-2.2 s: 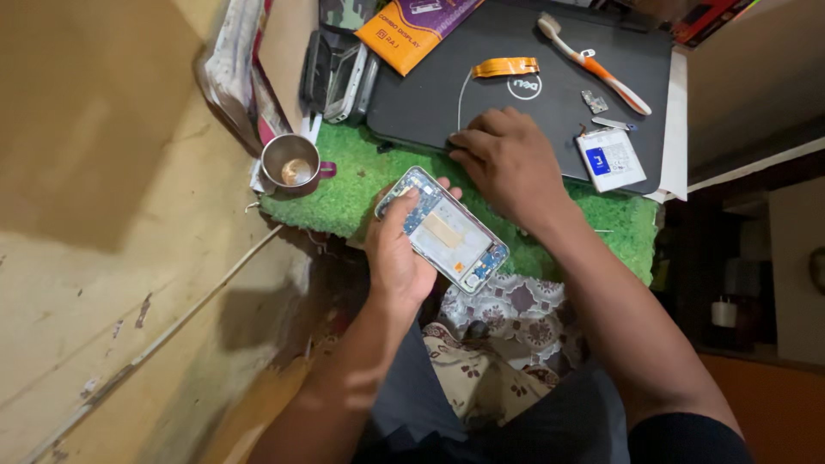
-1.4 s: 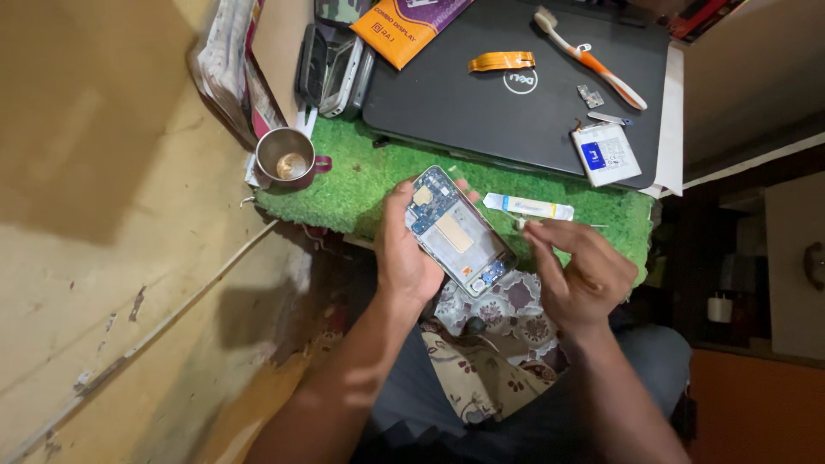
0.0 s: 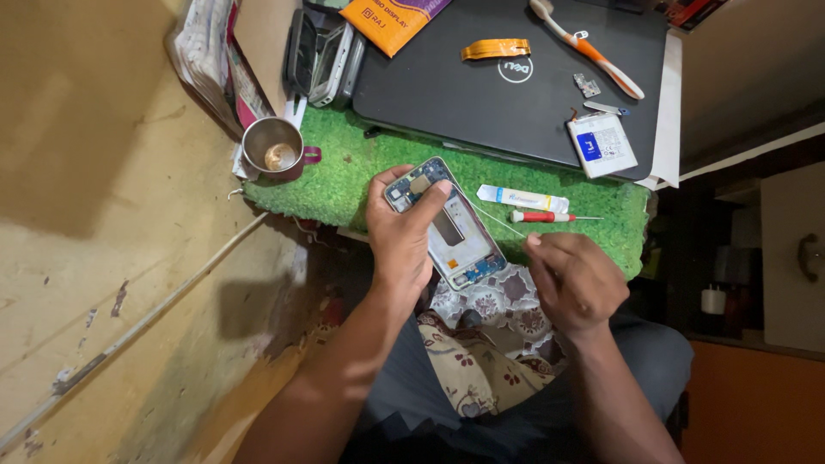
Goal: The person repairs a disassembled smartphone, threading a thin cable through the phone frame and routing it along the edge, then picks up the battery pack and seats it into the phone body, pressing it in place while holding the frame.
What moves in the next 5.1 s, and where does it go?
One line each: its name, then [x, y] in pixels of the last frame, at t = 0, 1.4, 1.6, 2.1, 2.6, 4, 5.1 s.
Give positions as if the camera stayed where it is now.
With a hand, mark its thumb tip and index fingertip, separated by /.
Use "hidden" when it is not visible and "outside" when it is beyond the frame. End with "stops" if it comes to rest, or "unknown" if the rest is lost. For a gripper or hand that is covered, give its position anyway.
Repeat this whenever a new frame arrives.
disassembled smartphone frame: [446, 224] [443, 226] [442, 226] [442, 227] [456, 235] [498, 275] [490, 269]
thin white cable: [490, 217] [485, 224] [485, 225] [481, 228] [489, 237] [532, 293] [521, 283]
left hand: [441, 187]/[411, 167] [440, 190]/[402, 169] [441, 190]/[401, 169] [440, 190]/[400, 171] [459, 198]/[425, 176] [517, 239]/[491, 211] [504, 226]/[481, 202]
right hand: [527, 241]/[536, 243] [518, 247]/[524, 253] [518, 249]/[522, 255] [513, 253]/[519, 257] [533, 267]/[530, 243] [544, 237]/[534, 246] [524, 265]/[519, 246]

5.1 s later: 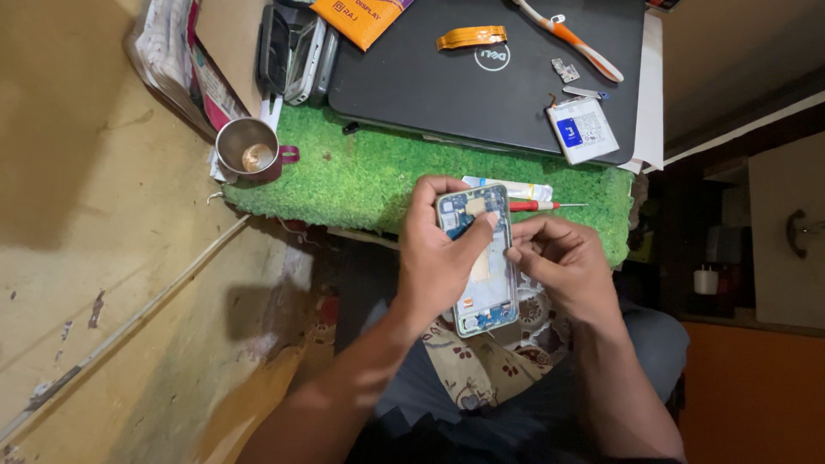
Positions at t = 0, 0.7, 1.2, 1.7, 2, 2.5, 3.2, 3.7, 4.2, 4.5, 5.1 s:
disassembled smartphone frame: [478, 260] [462, 237] [494, 269] [502, 278] [501, 261] [506, 266] [513, 267] [512, 270] [503, 272] [493, 279] [501, 259]
thin white cable: [511, 273] [498, 253] [514, 240] [524, 240] [519, 219] [523, 221] [519, 219] [519, 222] [514, 226] [511, 235] [599, 186]
left hand: [490, 217]/[466, 194] [464, 199]/[438, 157] [483, 253]/[464, 243] [506, 258]/[503, 250] [498, 239]/[497, 235] [507, 240]/[509, 230] [504, 247]/[510, 239] [504, 251]/[511, 241] [495, 253]/[500, 246] [494, 259]/[498, 251] [494, 240]/[497, 223]
right hand: [513, 255]/[508, 236] [508, 263]/[500, 248] [542, 240]/[541, 225] [548, 238]/[546, 220] [554, 231]/[553, 198] [556, 236]/[559, 203] [553, 225]/[554, 196] [549, 222]/[553, 200] [542, 222]/[540, 207] [538, 236]/[537, 224] [627, 214]/[628, 212]

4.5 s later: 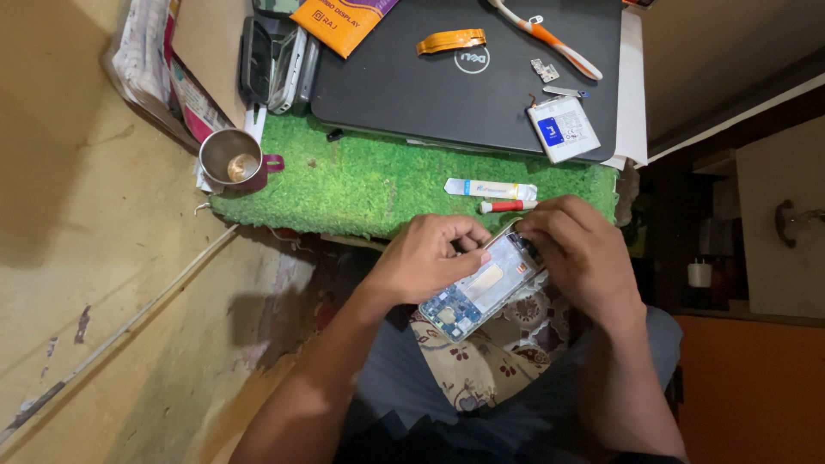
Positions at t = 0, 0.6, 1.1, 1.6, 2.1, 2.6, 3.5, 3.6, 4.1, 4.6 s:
disassembled smartphone frame: [485, 280] [492, 260] [501, 250] [506, 246] [517, 228] [530, 217] [532, 222] stops
thin white cable: [500, 235] [585, 183] [576, 244] [542, 238] [533, 221] [494, 227] hidden hidden hidden hidden
left hand: [485, 259]/[489, 251] [484, 241]/[487, 224] [479, 237]/[490, 171] [473, 219]/[469, 188] [486, 229]/[484, 162] [482, 238]/[488, 167] [472, 236]/[495, 172] [473, 236]/[496, 174] [475, 238]/[503, 180] [477, 238]/[505, 184]
right hand: [527, 235]/[525, 223] [614, 210]/[615, 208] [628, 244]/[630, 238] [549, 226]/[554, 196] [539, 221]/[561, 189] [493, 228]/[522, 221] [485, 234]/[511, 223] [485, 234]/[509, 227] [485, 238]/[508, 235] [486, 237]/[507, 242]

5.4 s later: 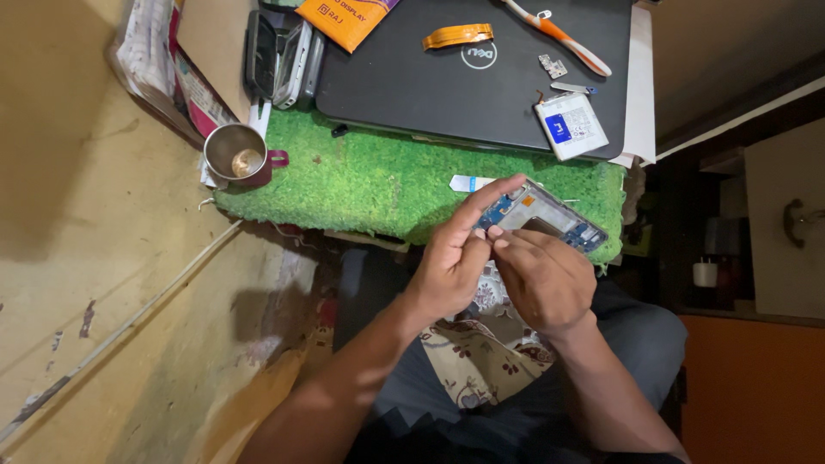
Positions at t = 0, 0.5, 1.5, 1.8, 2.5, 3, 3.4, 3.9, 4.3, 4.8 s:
disassembled smartphone frame: [540, 224] [538, 219] [538, 220] [538, 221] [542, 223] [539, 215] [526, 208] [522, 205] stops
thin white cable: hidden hidden hidden hidden hidden hidden hidden [557, 200] [526, 211] [493, 223]
left hand: [482, 234]/[509, 183] [482, 237]/[509, 178] [485, 238]/[511, 184] [486, 240]/[512, 183] [484, 239]/[510, 183] [481, 237]/[504, 174] [469, 226]/[483, 161] [467, 223]/[477, 151] stops
right hand: [494, 239]/[505, 237] [492, 240]/[517, 246] [491, 241]/[515, 250] [493, 241]/[516, 252] [493, 243]/[509, 247] [490, 241]/[521, 241] [537, 224]/[555, 218] [537, 278]/[581, 239] [508, 259]/[529, 230] [514, 242]/[519, 231]

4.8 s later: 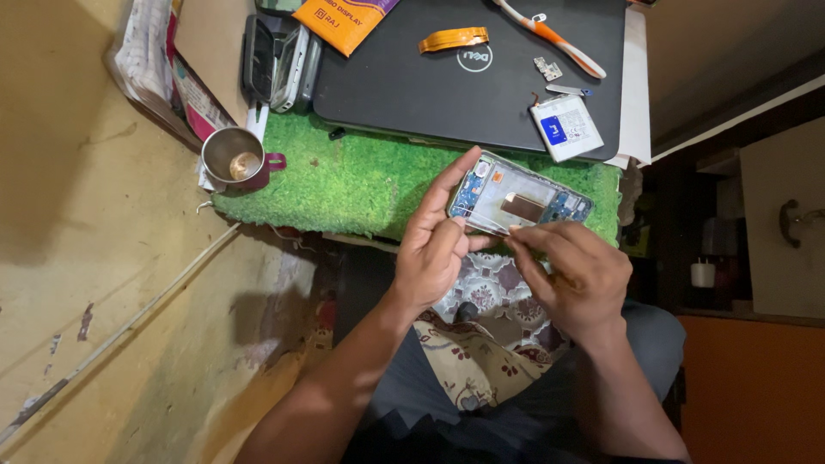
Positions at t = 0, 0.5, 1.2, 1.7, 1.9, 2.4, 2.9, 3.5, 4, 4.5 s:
disassembled smartphone frame: [521, 202] [518, 200] [520, 201] [521, 201] [522, 201] [522, 203] [524, 205] [524, 208] [535, 213] [548, 221]
thin white cable: [490, 224] [489, 228] [491, 230] [492, 231] [492, 230] [491, 227] [490, 233] [487, 238] [497, 247] [509, 250]
left hand: [462, 224]/[471, 151] [459, 221]/[469, 150] [458, 221]/[469, 151] [460, 223]/[472, 153] [459, 224]/[469, 154] [460, 224]/[472, 155] [461, 225]/[471, 155] [461, 226]/[473, 159] [476, 233]/[493, 166] [488, 236]/[509, 174]
right hand: [511, 243]/[516, 233] [511, 245]/[520, 236] [512, 246]/[523, 244] [513, 245]/[528, 247] [515, 243]/[525, 244] [516, 245]/[527, 244] [512, 249]/[525, 248] [508, 256]/[523, 253] [510, 265]/[528, 261] [520, 265]/[536, 266]

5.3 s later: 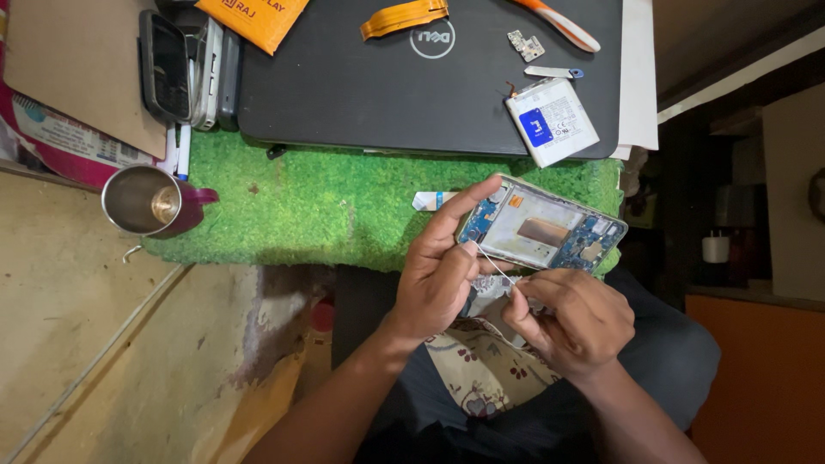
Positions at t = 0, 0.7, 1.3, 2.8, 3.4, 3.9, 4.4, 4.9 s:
thin white cable: [495, 266] [496, 265] [495, 264] [491, 269] [485, 272] [483, 272] [484, 279] [508, 263]
right hand: [508, 285]/[527, 284] [507, 285]/[527, 284] [506, 286]/[525, 284] [499, 290]/[516, 292] [491, 294]/[508, 292] [490, 298]/[504, 295] [489, 298]/[503, 294] [525, 277]/[542, 275]

